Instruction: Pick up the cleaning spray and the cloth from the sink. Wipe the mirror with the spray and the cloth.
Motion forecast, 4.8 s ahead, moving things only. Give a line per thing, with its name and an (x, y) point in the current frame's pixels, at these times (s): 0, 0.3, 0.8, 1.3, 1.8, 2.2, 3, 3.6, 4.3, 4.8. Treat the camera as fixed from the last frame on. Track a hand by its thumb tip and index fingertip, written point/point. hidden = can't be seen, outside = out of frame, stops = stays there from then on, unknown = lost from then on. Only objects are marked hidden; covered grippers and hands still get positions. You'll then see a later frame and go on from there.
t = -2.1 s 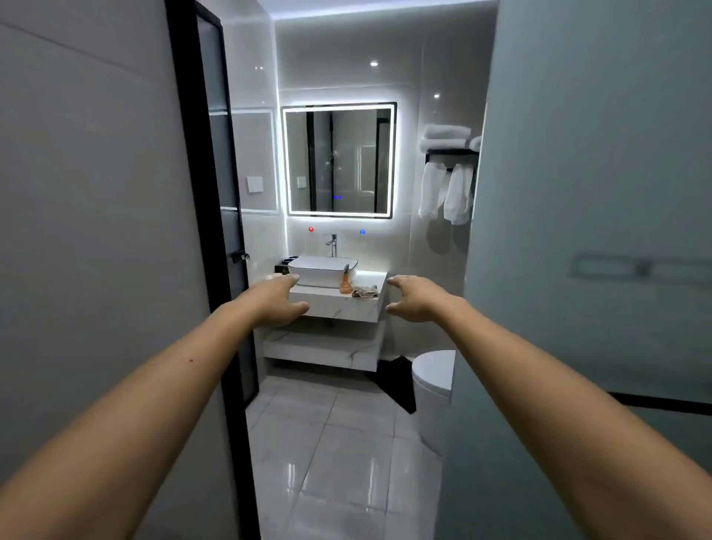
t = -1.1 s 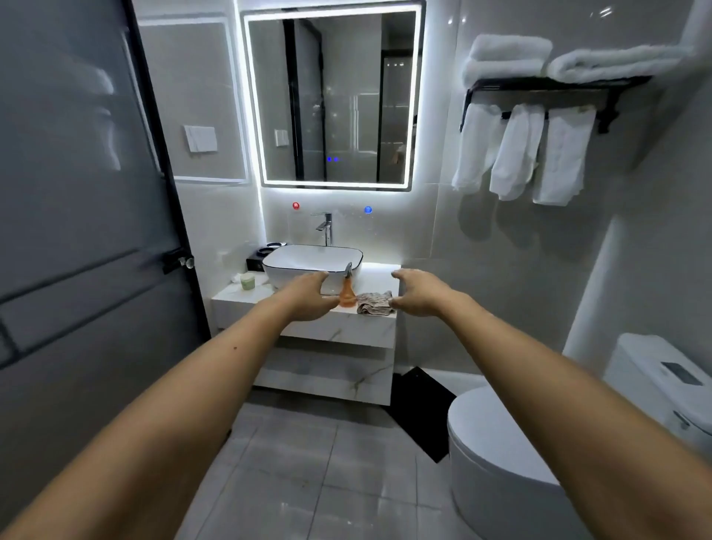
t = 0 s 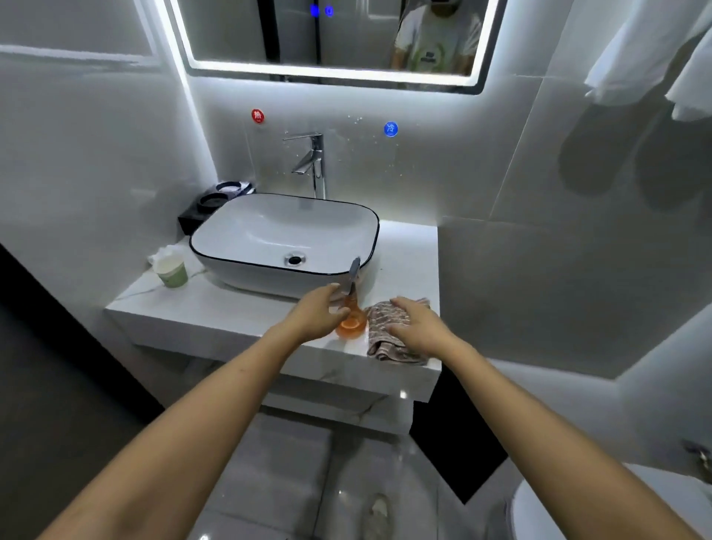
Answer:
orange spray bottle with gray trigger: (352, 308) (352, 308) (353, 302) (360, 303) (367, 285) (375, 232) (339, 104) (309, 44) outside outside
brown striped cloth: (395, 331) (395, 331) (395, 331) (399, 333) (400, 303) (408, 223) (386, 87) (359, 25) outside outside
left hand: (351, 309)/(338, 282) (357, 304)/(342, 281) (367, 287)/(360, 276) (375, 280)/(374, 274) (379, 258)/(378, 254) (384, 194)/(386, 196) (351, 49)/(353, 55) outside outside outside
right hand: (385, 325)/(390, 297) (386, 312)/(387, 290) (386, 312)/(392, 291) (387, 314)/(394, 308) (393, 284)/(398, 281) (399, 207)/(412, 208) (377, 61)/(391, 54) outside outside outside

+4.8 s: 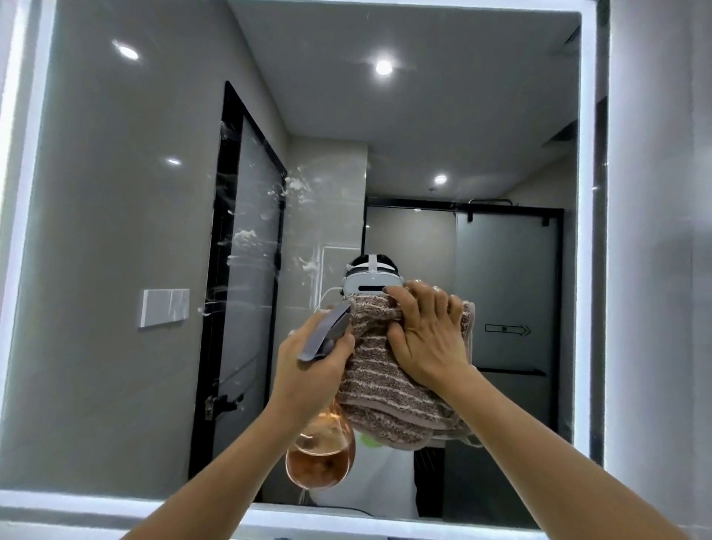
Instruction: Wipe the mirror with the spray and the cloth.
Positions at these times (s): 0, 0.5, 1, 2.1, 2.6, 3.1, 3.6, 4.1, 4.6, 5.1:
orange spray bottle with gray trigger: (323, 416) (329, 421) (332, 435) (295, 408) (297, 386) (295, 387) (257, 389) (133, 368) (188, 383) (161, 366)
brown striped cloth: (403, 373) (404, 372) (407, 373) (399, 367) (401, 366) (400, 367) (367, 342) (242, 297) (356, 328) (285, 282)
left hand: (351, 335)/(359, 314) (358, 336)/(368, 310) (360, 353)/(367, 330) (301, 307)/(310, 330) (318, 290)/(320, 307) (332, 296)/(332, 311) (293, 296)/(296, 298) (182, 281)/(185, 283) (231, 294)/(234, 287) (200, 280)/(197, 273)
right hand: (392, 321)/(395, 293) (400, 323)/(394, 299) (388, 366)/(405, 317) (364, 363)/(388, 316) (367, 362)/(389, 318) (365, 365)/(389, 315) (329, 346)/(352, 281) (204, 304)/(217, 244) (323, 332)/(344, 274) (240, 289)/(261, 223)

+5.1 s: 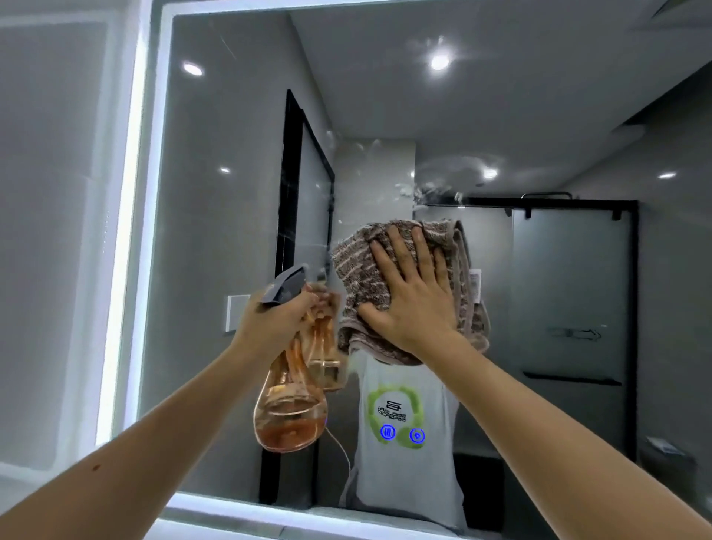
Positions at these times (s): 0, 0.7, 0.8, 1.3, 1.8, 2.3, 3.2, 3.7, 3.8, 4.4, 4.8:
orange spray bottle with gray trigger: (290, 376) (235, 365) (264, 360) (405, 315) (395, 315) (392, 314) (395, 318) (370, 301) (358, 295) (238, 275) (245, 263)
brown striped cloth: (403, 292) (364, 274) (398, 276) (495, 294) (494, 295) (494, 296) (493, 295) (483, 283) (468, 259) (343, 198) (341, 185)
left hand: (319, 290)/(317, 283) (273, 281)/(262, 297) (294, 282)/(292, 290) (427, 234)/(421, 245) (418, 228)/(430, 249) (410, 225)/(420, 246) (424, 234)/(418, 249) (389, 223)/(392, 234) (376, 216)/(378, 229) (256, 202)/(261, 209) (258, 185)/(258, 186)
right hand: (359, 300)/(375, 231) (336, 269)/(345, 219) (371, 269)/(383, 217) (465, 288)/(481, 233) (466, 288)/(478, 233) (464, 288)/(476, 234) (463, 289)/(477, 233) (446, 278)/(465, 219) (435, 256)/(452, 194) (292, 207)/(314, 142) (307, 167)/(316, 122)

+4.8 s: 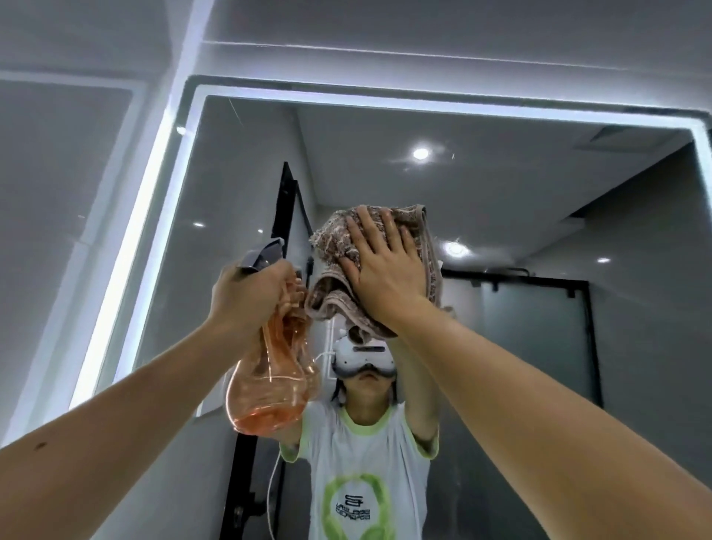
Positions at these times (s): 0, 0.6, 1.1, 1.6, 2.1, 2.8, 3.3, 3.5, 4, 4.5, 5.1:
orange spray bottle with gray trigger: (269, 355) (455, 365) (344, 337) (161, 352) (160, 453) (507, 496) (535, 422) (504, 401) (511, 396) (505, 387) (466, 370)
brown striped cloth: (373, 271) (569, 295) (491, 265) (314, 265) (304, 319) (606, 398) (627, 335) (607, 306) (619, 315) (606, 294) (578, 317)
left hand: (292, 268)/(294, 270) (473, 282)/(479, 282) (366, 254)/(376, 260) (199, 266)/(204, 262) (210, 349)/(208, 352) (536, 389)/(523, 381) (557, 336)/(555, 341) (526, 322)/(528, 322) (547, 313)/(537, 316) (530, 307)/(536, 307) (495, 285)/(493, 284)
right hand: (339, 251)/(351, 208) (538, 272)/(550, 229) (430, 252)/(451, 200) (254, 277)/(253, 224) (245, 330)/(242, 279) (559, 384)/(557, 329) (586, 306)/(600, 261) (570, 282)/(584, 239) (574, 282)/(602, 242) (566, 258)/(565, 223) (537, 304)/(517, 256)

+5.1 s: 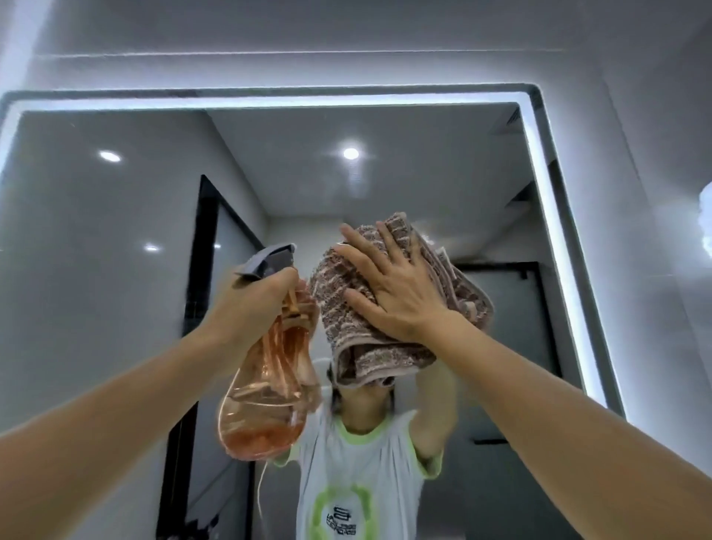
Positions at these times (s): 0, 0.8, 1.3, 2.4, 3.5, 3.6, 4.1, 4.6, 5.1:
orange spray bottle with gray trigger: (265, 367) (184, 380) (75, 404) outside outside outside outside outside outside
brown striped cloth: (389, 298) (345, 319) (270, 304) (82, 399) (69, 449) (74, 380) (159, 375) (386, 442) (376, 459)
left hand: (295, 276)/(299, 275) (224, 293)/(237, 298) (127, 310)/(136, 293) outside outside outside (24, 449)/(8, 462) (217, 524)/(223, 498) outside
right hand: (342, 290)/(329, 244) (297, 329)/(295, 273) (221, 303)/(235, 248) (14, 423)/(25, 360) (8, 458)/(36, 389) (10, 388)/(42, 324) (102, 385)/(132, 310) (341, 442)/(356, 371) (326, 462)/(338, 388)

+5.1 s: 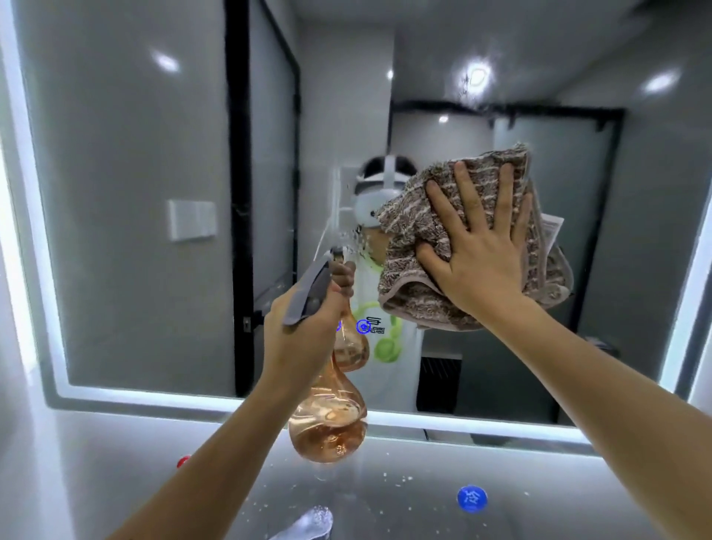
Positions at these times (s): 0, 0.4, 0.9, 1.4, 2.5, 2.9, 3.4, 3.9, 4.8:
orange spray bottle with gray trigger: (325, 379) (284, 391) (50, 396) (55, 400) (433, 472) (324, 503) (157, 489) outside (128, 513)
brown striped cloth: (467, 242) (448, 246) (209, 261) (221, 267) (589, 386) (466, 393) (299, 384) (138, 378) (301, 404)
left hand: (340, 289)/(350, 294) (309, 295)/(317, 294) (88, 293)/(84, 301) (93, 300)/(78, 327) (450, 387)/(452, 348) (344, 423)/(350, 413) (203, 403)/(207, 397) (26, 403)/(23, 381) (167, 423)/(168, 404)
right hand: (418, 240)/(434, 176) (393, 247)/(410, 182) (147, 272)/(160, 205) (179, 269)/(180, 218) (546, 368)/(574, 325) (426, 378)/(445, 337) (263, 384)/(272, 334) (93, 392)/(97, 340) (276, 419)/(252, 369)

